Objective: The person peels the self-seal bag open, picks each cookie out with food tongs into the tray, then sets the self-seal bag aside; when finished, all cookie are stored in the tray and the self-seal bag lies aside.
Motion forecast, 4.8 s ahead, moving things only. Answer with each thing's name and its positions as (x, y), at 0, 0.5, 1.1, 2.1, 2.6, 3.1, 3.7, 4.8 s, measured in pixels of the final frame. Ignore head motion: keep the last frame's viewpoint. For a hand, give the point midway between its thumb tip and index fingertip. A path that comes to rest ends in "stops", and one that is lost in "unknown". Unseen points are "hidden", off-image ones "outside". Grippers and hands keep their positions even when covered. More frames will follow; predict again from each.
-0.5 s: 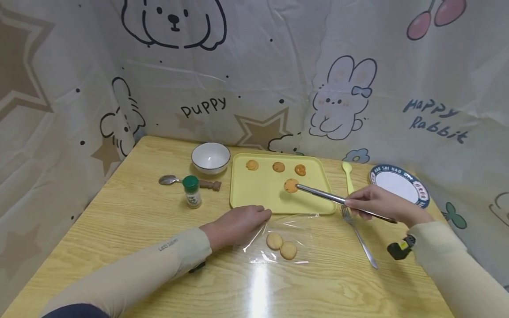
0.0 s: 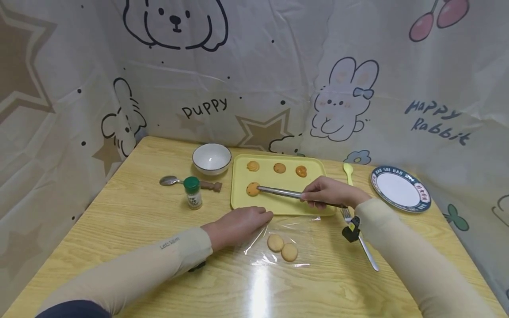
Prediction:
metal food tongs: (298, 195) (299, 196) (340, 196) (338, 239) (322, 241) (314, 242) (338, 238) (320, 197)
plain round golden cookie: (275, 243) (275, 243) (275, 243) (275, 243) (275, 243) (275, 243) (293, 234) (286, 190)
right hand: (302, 200) (303, 201) (344, 202) (348, 241) (332, 242) (324, 240) (346, 239) (329, 200)

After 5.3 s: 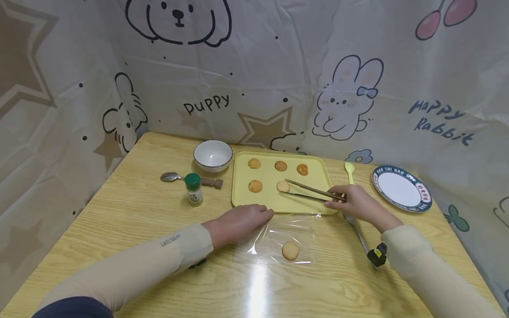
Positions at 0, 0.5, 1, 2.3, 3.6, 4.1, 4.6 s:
metal food tongs: (315, 193) (351, 199) (378, 236) (335, 251) (340, 202) (338, 202) (387, 218)
plain round golden cookie: (290, 251) (290, 251) (290, 251) (292, 250) (308, 190) stops
right hand: (324, 197) (360, 205) (386, 239) (343, 250) (348, 209) (347, 210) (392, 225)

